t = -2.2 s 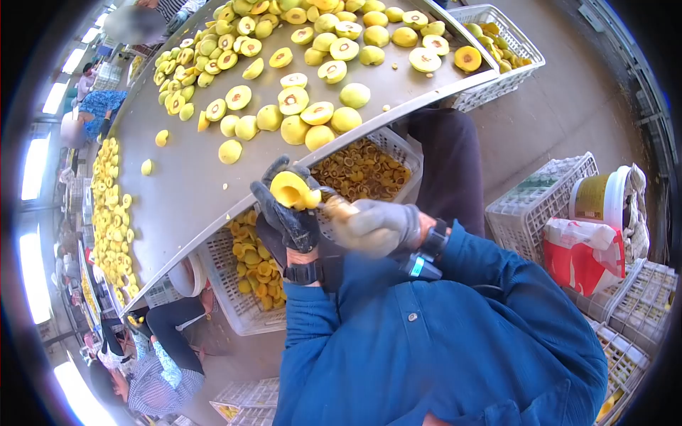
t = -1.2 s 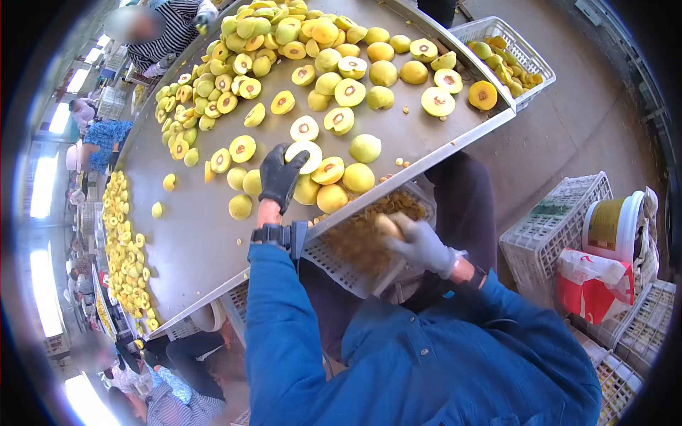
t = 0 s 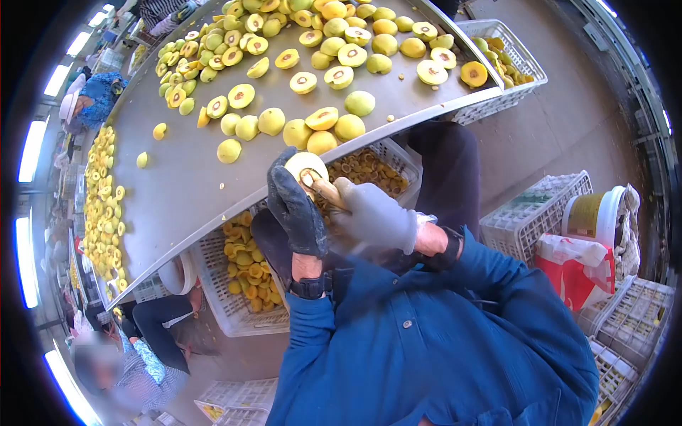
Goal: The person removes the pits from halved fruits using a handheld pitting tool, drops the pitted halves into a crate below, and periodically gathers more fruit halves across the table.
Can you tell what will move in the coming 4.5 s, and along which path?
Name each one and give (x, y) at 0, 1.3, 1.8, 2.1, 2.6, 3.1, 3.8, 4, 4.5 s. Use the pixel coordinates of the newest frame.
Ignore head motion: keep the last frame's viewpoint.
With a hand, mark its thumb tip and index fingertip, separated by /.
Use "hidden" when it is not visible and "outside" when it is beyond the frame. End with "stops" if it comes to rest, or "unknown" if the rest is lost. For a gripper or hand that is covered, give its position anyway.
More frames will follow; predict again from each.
wooden-handled pitting tool: (326, 191) (333, 185) (339, 184) (338, 188) (336, 195) (334, 199) (345, 199) (341, 200) (336, 213)
yellow peach half: (306, 173) (320, 170) (328, 172) (327, 175) (307, 183) (314, 185) (323, 198) (326, 184) (328, 196)
left hand: (276, 171)/(292, 154) (296, 165)/(305, 154) (312, 160)/(316, 158) (316, 163)/(318, 157) (274, 183)/(294, 162) (306, 202)/(297, 181) (286, 233)/(287, 212) (304, 173)/(316, 159) (302, 180)/(323, 175)
right hand: (332, 214)/(337, 194) (348, 207)/(352, 190) (353, 207)/(357, 193) (349, 205)/(350, 193) (343, 211)/(351, 197) (343, 216)/(348, 199) (371, 211)/(369, 197) (345, 220)/(347, 211) (346, 233)/(343, 227)

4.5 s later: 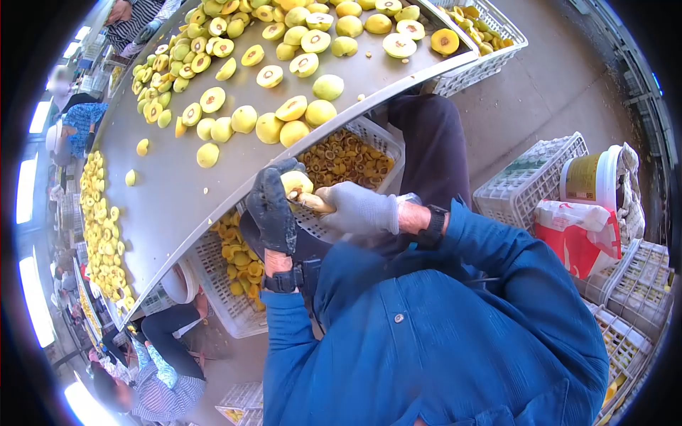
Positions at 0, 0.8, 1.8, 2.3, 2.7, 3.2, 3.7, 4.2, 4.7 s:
wooden-handled pitting tool: (311, 201) (318, 183) (320, 162) (303, 173) (307, 175) (306, 180) (323, 185) (318, 201) (305, 201)
yellow peach half: (295, 185) (259, 196) hidden hidden hidden hidden hidden hidden hidden
yellow peach half: (270, 128) (270, 128) (260, 144) (280, 169) (283, 166) (282, 167) (297, 171) (293, 179) (267, 190)
left hand: (267, 172)/(291, 164) (228, 206)/(247, 176) (246, 147)/(248, 134) (272, 178)/(274, 163) (255, 158)/(262, 141) (247, 167)/(262, 141) (262, 173)/(271, 142) (246, 175)/(280, 150) (227, 197)/(248, 169)
right hand: (323, 220)/(321, 215) (322, 195)/(325, 183) (321, 177)/(329, 167) (308, 196)/(318, 176) (316, 197)/(324, 178) (311, 207)/(314, 193) (325, 210)/(319, 201) (325, 225)/(318, 220) (304, 218)/(305, 202)

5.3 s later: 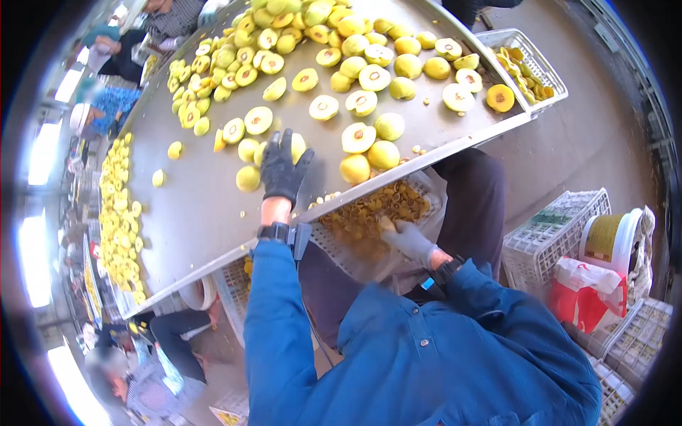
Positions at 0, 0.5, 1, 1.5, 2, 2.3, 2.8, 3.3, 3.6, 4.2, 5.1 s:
wooden-handled pitting tool: (387, 225) (353, 223) (354, 239) (364, 264) (359, 272) (347, 273) (391, 220) (419, 172) (380, 178) (364, 234) (368, 258)
yellow peach half: (294, 148) (318, 211) (329, 219) (337, 232) (339, 232) (307, 219) (221, 253) (216, 211) stops
yellow peach half: (358, 137) (358, 137) (358, 137) (358, 137) (358, 137) (358, 137) (358, 137) (357, 144) (352, 194) (336, 229) (356, 225)
left hand: (308, 152)/(288, 133) (329, 206)/(317, 187) (298, 222)/(327, 199) (311, 239)/(336, 211) (293, 257)/(350, 228) (264, 245)/(303, 211) (246, 214)/(232, 204) (362, 139)/(350, 124) (343, 185)/(340, 160) (340, 232)/(322, 204) (321, 218)/(342, 185)
right hand: (384, 235)/(386, 235) (358, 241)/(366, 225) (363, 261)/(369, 247) (364, 285)/(362, 284) (364, 294)/(362, 298) (358, 285)/(363, 304) (392, 232)/(401, 223) (414, 186)/(420, 175) (367, 190)/(363, 188) (369, 252)/(381, 241) (369, 283)/(362, 285)

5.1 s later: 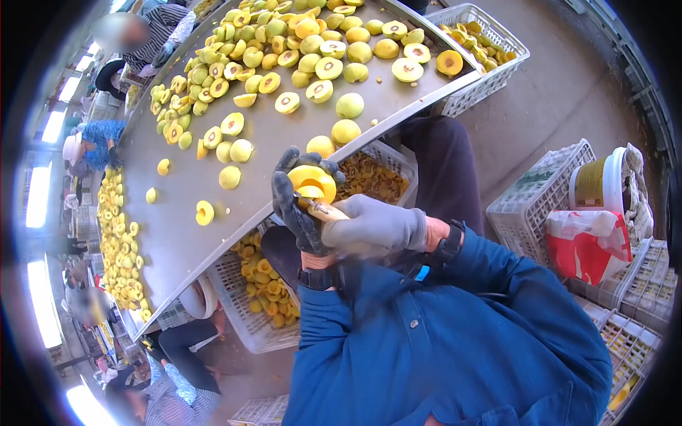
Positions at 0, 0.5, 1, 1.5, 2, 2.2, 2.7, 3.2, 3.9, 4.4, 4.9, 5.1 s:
wooden-handled pitting tool: (325, 212) (371, 205) (366, 213) (298, 215) (317, 218) (324, 218) (323, 228) (327, 227) (369, 208) (281, 269) (297, 235) (348, 219)
yellow peach half: (229, 177) (229, 177) (232, 172) (267, 213) (298, 211) (304, 209) (300, 214) (304, 214) (256, 241) (286, 246) (267, 281) (212, 288)
left hand: (275, 177)/(294, 151) (231, 276)/(224, 275) (243, 174)/(228, 162) (245, 215)/(257, 196) (277, 224)/(300, 212) (273, 197)/(303, 192) (270, 202)/(301, 192) (264, 201)/(301, 201) (226, 251)/(241, 225) (302, 284)/(297, 272) (259, 280)/(255, 269) (210, 275)/(198, 273)
right hand: (329, 235)/(325, 240) (375, 215)/(380, 204) (367, 221)/(373, 212) (304, 230)/(312, 216) (325, 232)/(332, 219) (335, 231)/(341, 219) (329, 248)/(328, 245) (335, 240)/(344, 240) (376, 214)/(379, 207) (291, 273)/(279, 264) (301, 251)/(303, 247) (348, 229)/(352, 220)

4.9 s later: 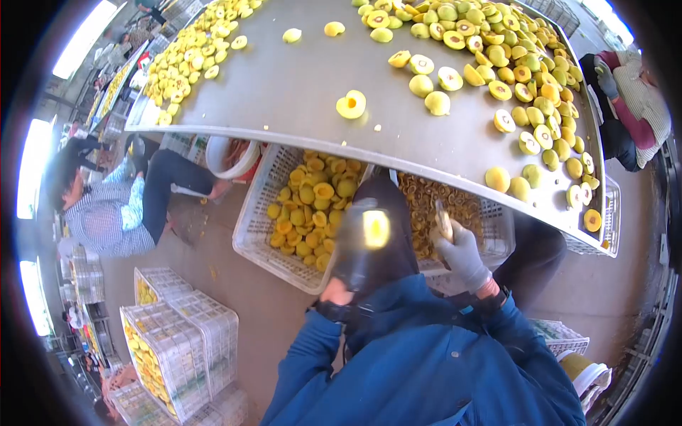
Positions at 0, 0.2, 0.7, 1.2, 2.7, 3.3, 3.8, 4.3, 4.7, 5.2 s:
wooden-handled pitting tool: (443, 223) (463, 243) (471, 244) (476, 250) (515, 249) (494, 217) (495, 215) (505, 216) (500, 232) (496, 234)
yellow peach half: (375, 228) (304, 174) hidden hidden hidden hidden hidden hidden hidden hidden
yellow peach half: (437, 103) (437, 103) (437, 103) (437, 103) (468, 135) (495, 200) (492, 193) (504, 194) (481, 203) (450, 197)
left hand: (372, 220)/(371, 206) (319, 162)/(305, 146) (344, 111)/(346, 91) (297, 198)/(286, 188) (470, 116)/(479, 118) (518, 202)/(505, 174) (504, 181)/(502, 173) (514, 185)/(513, 166) (483, 182)/(496, 181) (421, 238)/(430, 215)
right hand: (435, 238)/(435, 234) (458, 251)/(463, 246) (464, 248)/(469, 243) (466, 253)/(471, 254) (519, 258)/(529, 229) (489, 237)/(503, 232) (489, 235)/(501, 228) (497, 236)/(499, 228) (495, 250)/(508, 245) (490, 254)/(501, 245)

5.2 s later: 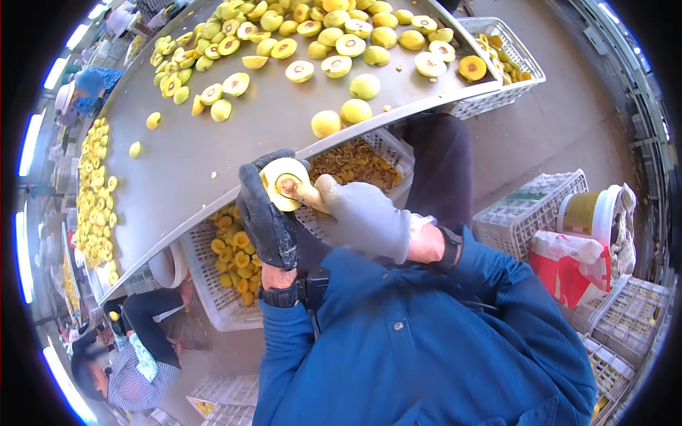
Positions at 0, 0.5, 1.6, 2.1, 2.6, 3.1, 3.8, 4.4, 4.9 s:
wooden-handled pitting tool: (308, 194) (318, 190) (336, 184) (333, 192) (339, 202) (336, 213) (365, 170) (372, 169) (338, 175)
yellow peach half: (285, 183) (297, 180) (320, 173) (317, 176) (324, 178) (323, 185) hidden hidden hidden
yellow peach half: (326, 125) (326, 125) (326, 125) (326, 125) (326, 125) (326, 125) (326, 125) (304, 123) (305, 164)
left hand: (284, 237)/(273, 215) (271, 163)/(298, 161) (290, 163)/(309, 146) (289, 148)/(322, 153) (300, 167)/(324, 153) (280, 174)/(326, 162) (217, 193)/(207, 185) (303, 115)/(307, 107) (289, 153)/(305, 134)
right hand: (319, 215)/(323, 198) (331, 209)/(335, 197) (335, 204)/(338, 199) (345, 210)/(347, 201) (348, 227)/(343, 223) (340, 235)/(340, 231) (356, 179)/(358, 186) (368, 183)/(376, 176) (338, 196)/(348, 177)

